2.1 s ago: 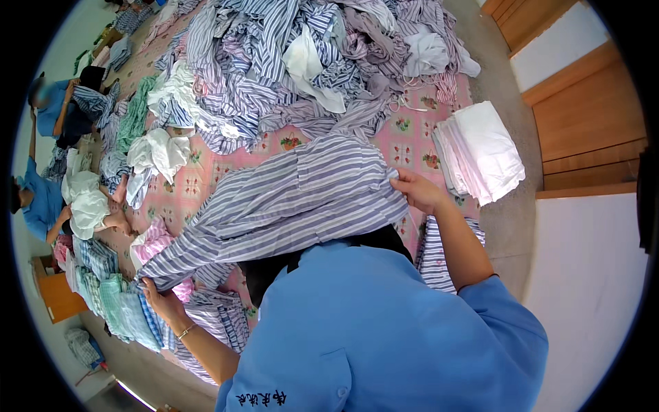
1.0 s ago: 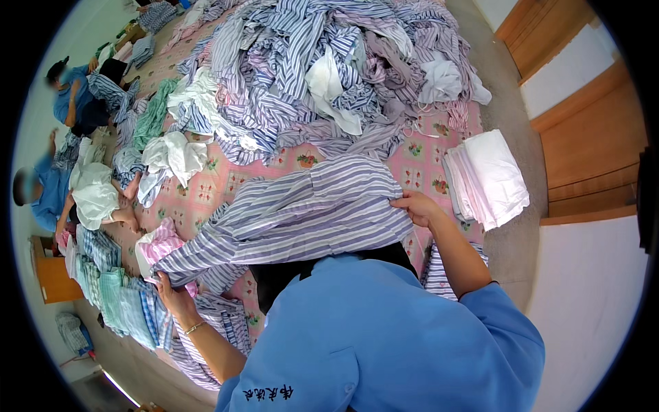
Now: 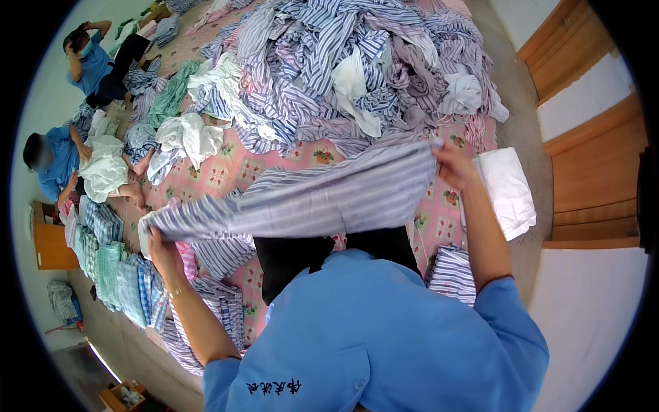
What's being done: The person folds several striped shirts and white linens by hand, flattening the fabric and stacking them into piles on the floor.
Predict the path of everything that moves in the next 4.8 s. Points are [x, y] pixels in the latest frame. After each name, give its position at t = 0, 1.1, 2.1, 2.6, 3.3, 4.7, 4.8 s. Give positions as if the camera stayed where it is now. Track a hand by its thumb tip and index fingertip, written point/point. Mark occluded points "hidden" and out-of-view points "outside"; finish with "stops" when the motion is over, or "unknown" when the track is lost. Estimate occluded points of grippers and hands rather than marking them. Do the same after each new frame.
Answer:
lavender-grey striped shirt: [314, 198] [305, 220] [318, 224] [289, 226] [307, 209] [389, 197] [374, 186]
left hand: [149, 231]/[154, 222] [220, 319]/[218, 308] [232, 262]/[240, 257] [193, 249]/[202, 240] [220, 209]/[230, 192] [366, 180]/[371, 176] [346, 169]/[353, 163]
right hand: [432, 149]/[426, 144] [453, 203]/[447, 203] [425, 210]/[430, 207] [274, 248]/[268, 223] [276, 284]/[261, 246] [425, 224]/[412, 226] [426, 227]/[410, 236]

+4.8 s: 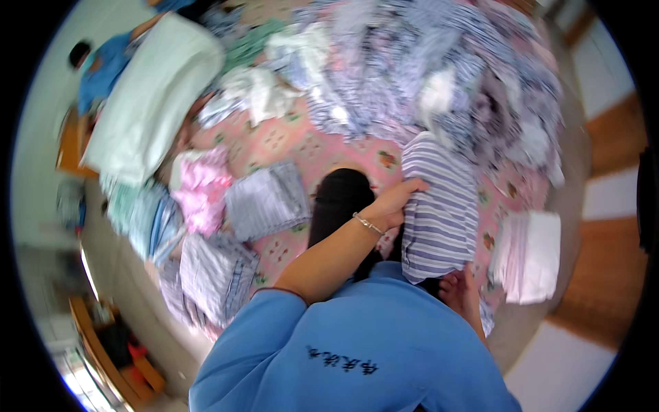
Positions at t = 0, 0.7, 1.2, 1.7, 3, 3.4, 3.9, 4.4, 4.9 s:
lavender-grey striped shirt: [440, 209] [222, 209] [257, 189] [271, 214] stops
blue and white striped trousers: hidden hidden hidden [414, 71] [421, 212] [392, 175] [401, 221] [399, 218] [402, 106]
left hand: [422, 183]/[427, 179] [255, 231]/[258, 227] [275, 223]/[285, 223] [275, 229]/[278, 230] [366, 194]/[386, 190] [383, 139]/[391, 116] [388, 232]/[407, 190] [412, 178]/[410, 156] outside
right hand: [469, 263]/[452, 267] [455, 225]/[440, 232] [443, 191]/[435, 197] [418, 109]/[421, 113] [453, 171]/[446, 151] [433, 233]/[449, 193] [469, 226]/[474, 215] [453, 206]/[457, 184] [544, 140]/[548, 140]

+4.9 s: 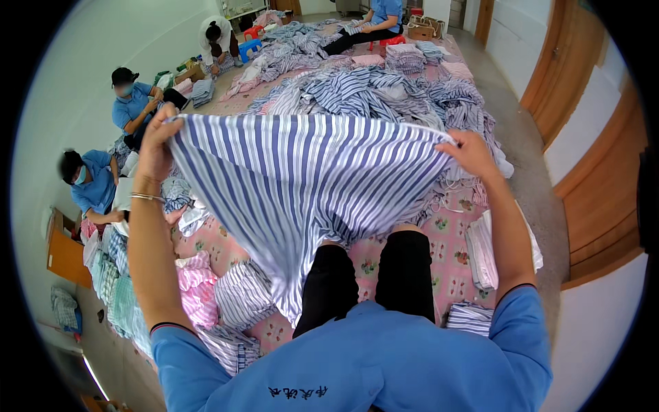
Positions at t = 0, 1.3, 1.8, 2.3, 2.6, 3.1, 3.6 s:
blue and white striped trousers: [304, 180] [371, 246] [362, 265] [349, 227] [332, 218] [319, 228] [333, 237]
left hand: [179, 121]/[177, 125] [311, 252]/[310, 252] [303, 323]/[296, 321] [244, 253]/[246, 246] [186, 226]/[177, 223] [163, 187]/[159, 177] [338, 186]/[334, 168]
right hand: [440, 150]/[447, 149] [446, 259]/[445, 220] [448, 275]/[450, 280] [472, 187]/[474, 181] [499, 181]/[507, 179] [493, 123]/[494, 119] [365, 208]/[348, 189]

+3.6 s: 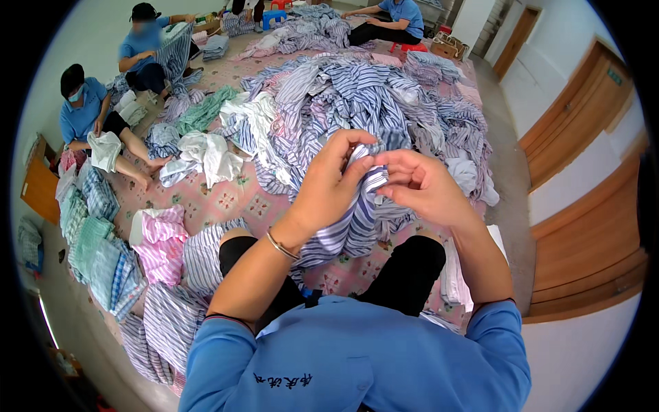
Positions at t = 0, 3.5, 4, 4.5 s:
blue and white striped trousers: [350, 211] [282, 135] [280, 78] [299, 172]
left hand: [367, 161]/[368, 143] [235, 205]/[226, 201] [149, 167]/[145, 168] [150, 219]/[148, 212]

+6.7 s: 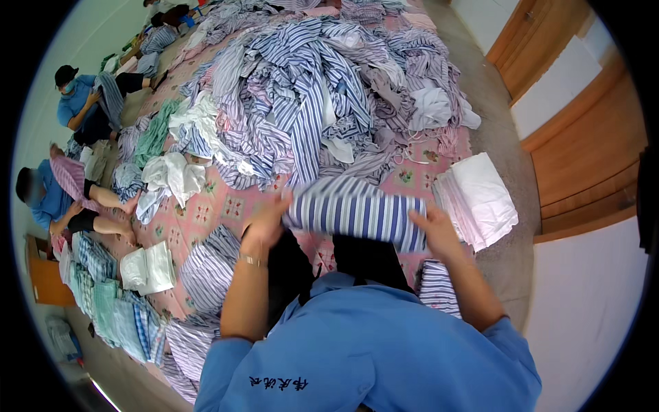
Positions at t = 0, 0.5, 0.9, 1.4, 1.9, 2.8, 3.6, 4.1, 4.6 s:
blue and white striped trousers: [355, 211] [306, 173] [273, 145] [219, 284] [323, 314] [358, 224] [541, 297] [488, 289] [468, 276]
left hand: [290, 195]/[300, 195] [190, 164]/[202, 167] [155, 131]/[167, 138] [279, 337]/[261, 307] outside/[248, 410] [235, 228]/[202, 194] [393, 203]/[396, 182] [374, 224]/[379, 205] [349, 220]/[352, 203]
right hand: [411, 216]/[407, 213] [414, 152]/[399, 147] [355, 80]/[350, 84] [396, 290]/[390, 281] [494, 343]/[485, 337] [313, 256]/[308, 238] [540, 307]/[542, 297] [425, 306]/[416, 304] [418, 293]/[414, 292]

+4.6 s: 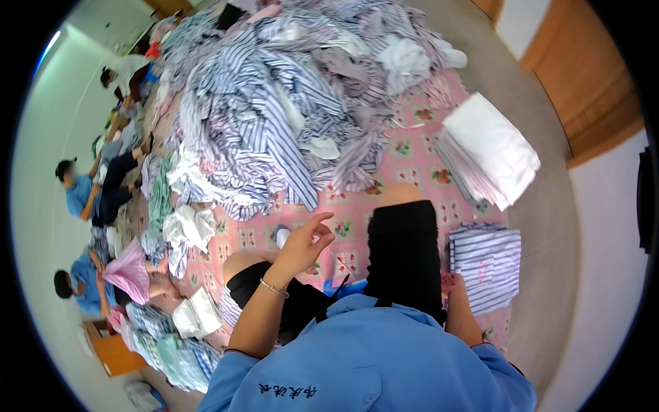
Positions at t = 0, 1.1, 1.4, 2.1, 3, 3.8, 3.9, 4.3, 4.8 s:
blue and white striped shirt: [280, 139] [294, 159] [330, 255] [329, 223] [333, 246] [268, 258] [250, 235] [277, 255] [309, 261]
left hand: [330, 238]/[330, 217] [273, 173]/[270, 172] [330, 213]/[330, 203] [370, 297]/[381, 284] [272, 255]/[273, 244] [160, 255]/[164, 249] [142, 242]/[144, 235] [200, 264]/[196, 249] [290, 318]/[293, 312]
right hand: [453, 269]/[449, 269] [299, 270]/[307, 270] [328, 271]/[340, 273] [351, 208]/[350, 207] [376, 247]/[364, 230] [369, 241]/[369, 228] [367, 204]/[367, 193] [327, 332]/[319, 324] [341, 238]/[351, 235]

